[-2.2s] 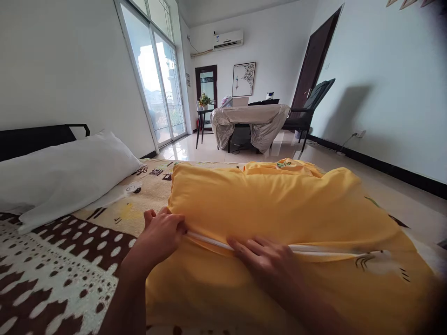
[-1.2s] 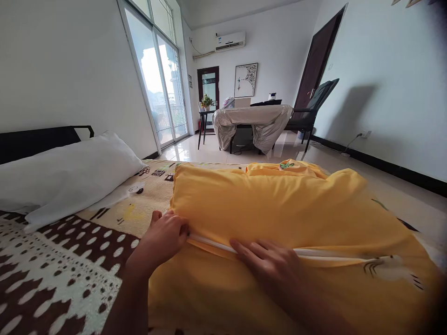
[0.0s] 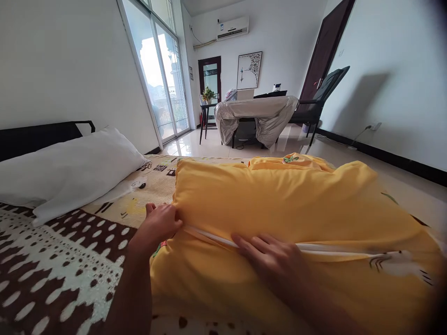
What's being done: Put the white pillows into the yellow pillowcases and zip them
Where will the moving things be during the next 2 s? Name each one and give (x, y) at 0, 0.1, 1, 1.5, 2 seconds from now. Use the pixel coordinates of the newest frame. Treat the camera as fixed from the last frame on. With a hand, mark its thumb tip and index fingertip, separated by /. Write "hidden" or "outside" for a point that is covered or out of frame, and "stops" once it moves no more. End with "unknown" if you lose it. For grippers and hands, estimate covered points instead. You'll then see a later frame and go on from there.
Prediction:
pillow in yellow rabbit pillowcase: (276, 233) (276, 233) (277, 232) (268, 236) (265, 233)
left hand: (175, 220)/(172, 227) (172, 215)/(171, 222) (212, 229)/(207, 240) (208, 205)/(206, 210) (198, 206)/(194, 208)
right hand: (246, 247)/(235, 238) (242, 250)/(235, 238) (251, 243)/(244, 243) (283, 222)/(283, 231) (340, 212)/(341, 213)

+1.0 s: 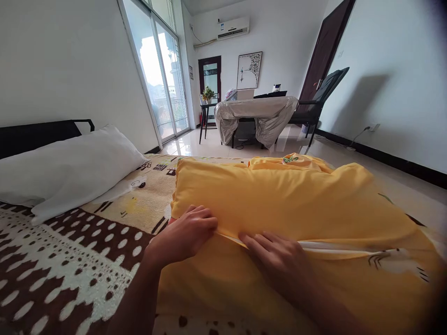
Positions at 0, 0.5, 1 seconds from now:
pillow in yellow rabbit pillowcase: (276, 231) (267, 234) (264, 232)
left hand: (212, 228)/(207, 239) (208, 204)/(206, 209) (198, 205)/(194, 207)
right hand: (251, 242)/(243, 242) (282, 221)/(282, 230) (339, 211)/(340, 213)

